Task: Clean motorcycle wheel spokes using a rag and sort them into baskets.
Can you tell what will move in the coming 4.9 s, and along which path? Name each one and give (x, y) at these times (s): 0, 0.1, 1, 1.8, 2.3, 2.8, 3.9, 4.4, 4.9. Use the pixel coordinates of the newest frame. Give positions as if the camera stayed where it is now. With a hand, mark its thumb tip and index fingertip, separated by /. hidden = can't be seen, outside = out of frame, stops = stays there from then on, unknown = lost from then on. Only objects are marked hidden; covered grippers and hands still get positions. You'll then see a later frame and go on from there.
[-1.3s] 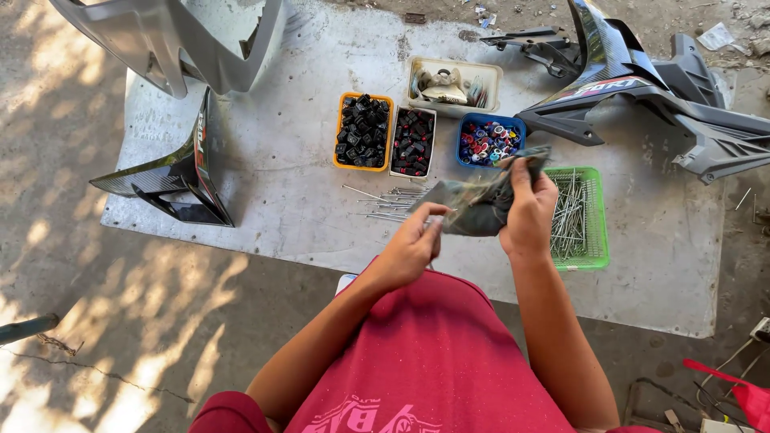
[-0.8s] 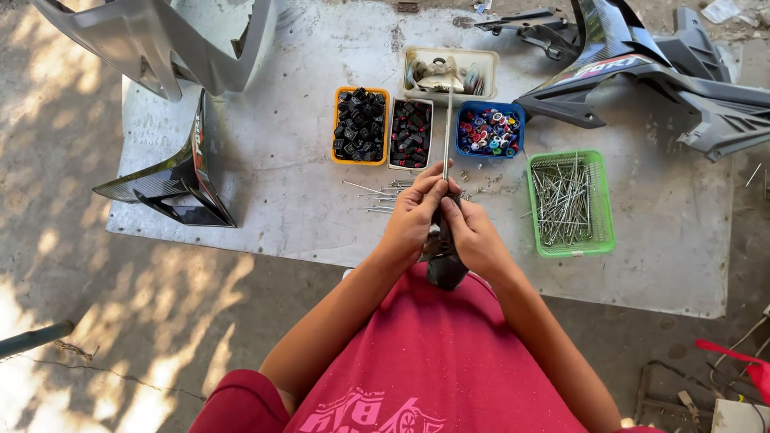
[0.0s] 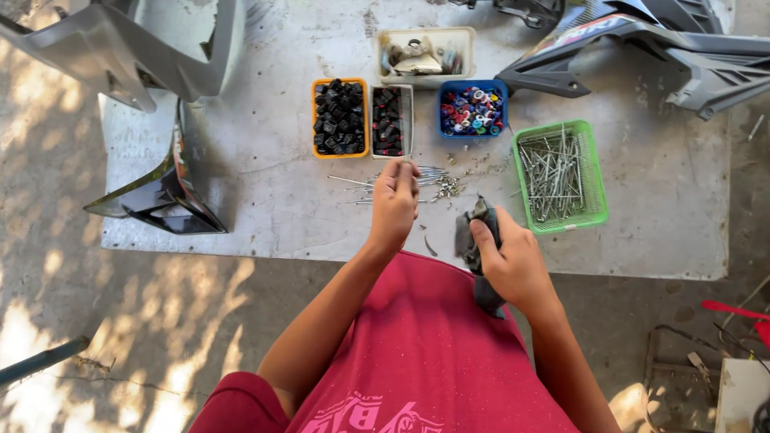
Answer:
dark grey-green rag: (480, 253) (484, 254) (497, 227) (469, 188) (429, 205) (382, 241) (451, 144) (432, 159) (442, 161)
silver metal wheel spokes: (403, 178) (470, 203) (522, 162) hidden hidden hidden hidden hidden hidden
silver metal wheel spokes: hidden hidden hidden (369, 164) (401, 176) (411, 233) (428, 148) (410, 151) (416, 112)
left hand: (406, 165)/(417, 177) (465, 207)/(467, 181) (483, 203)/(470, 191) (367, 175)/(367, 176) (395, 194)/(395, 194) (401, 248)/(406, 253) (412, 179)/(420, 184) (406, 169)/(411, 194) (395, 176)/(404, 186)
right hand: (474, 225)/(482, 238) (485, 207)/(476, 218) (507, 188)/(503, 198) (463, 182)/(473, 172) (430, 189)/(442, 175) (410, 212)/(408, 216) (473, 90)/(456, 76) (446, 112)/(424, 109) (458, 120)/(468, 99)

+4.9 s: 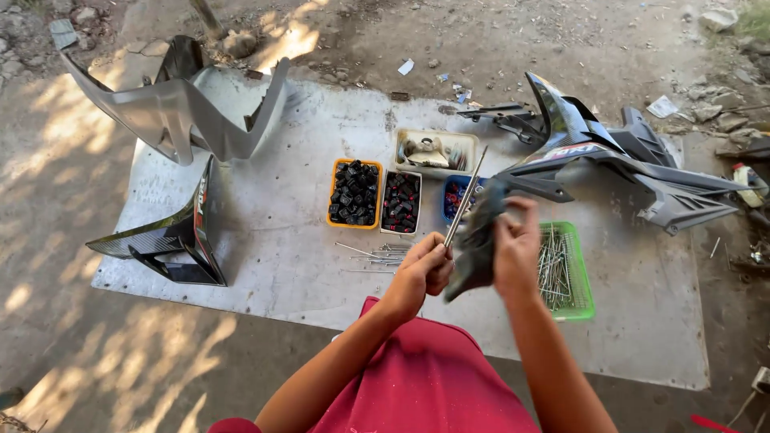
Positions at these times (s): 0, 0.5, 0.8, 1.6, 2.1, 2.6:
dark grey-green rag: (478, 241) (480, 253) (449, 289) (439, 280) (473, 265) (443, 281)
silver metal wheel spokes: (466, 200) (487, 243) (484, 224) (460, 227) (451, 233) (447, 253)
left hand: (442, 247)/(449, 256) (459, 266)/(462, 284) (446, 263)/(454, 281) (426, 270)/(435, 282) (428, 259)/(431, 281) (422, 249)/(404, 220)
right hand: (492, 211)/(502, 196) (508, 212)/(496, 207) (463, 245)/(451, 249) (438, 267)/(429, 255) (510, 229)/(496, 229) (443, 253)/(436, 260)

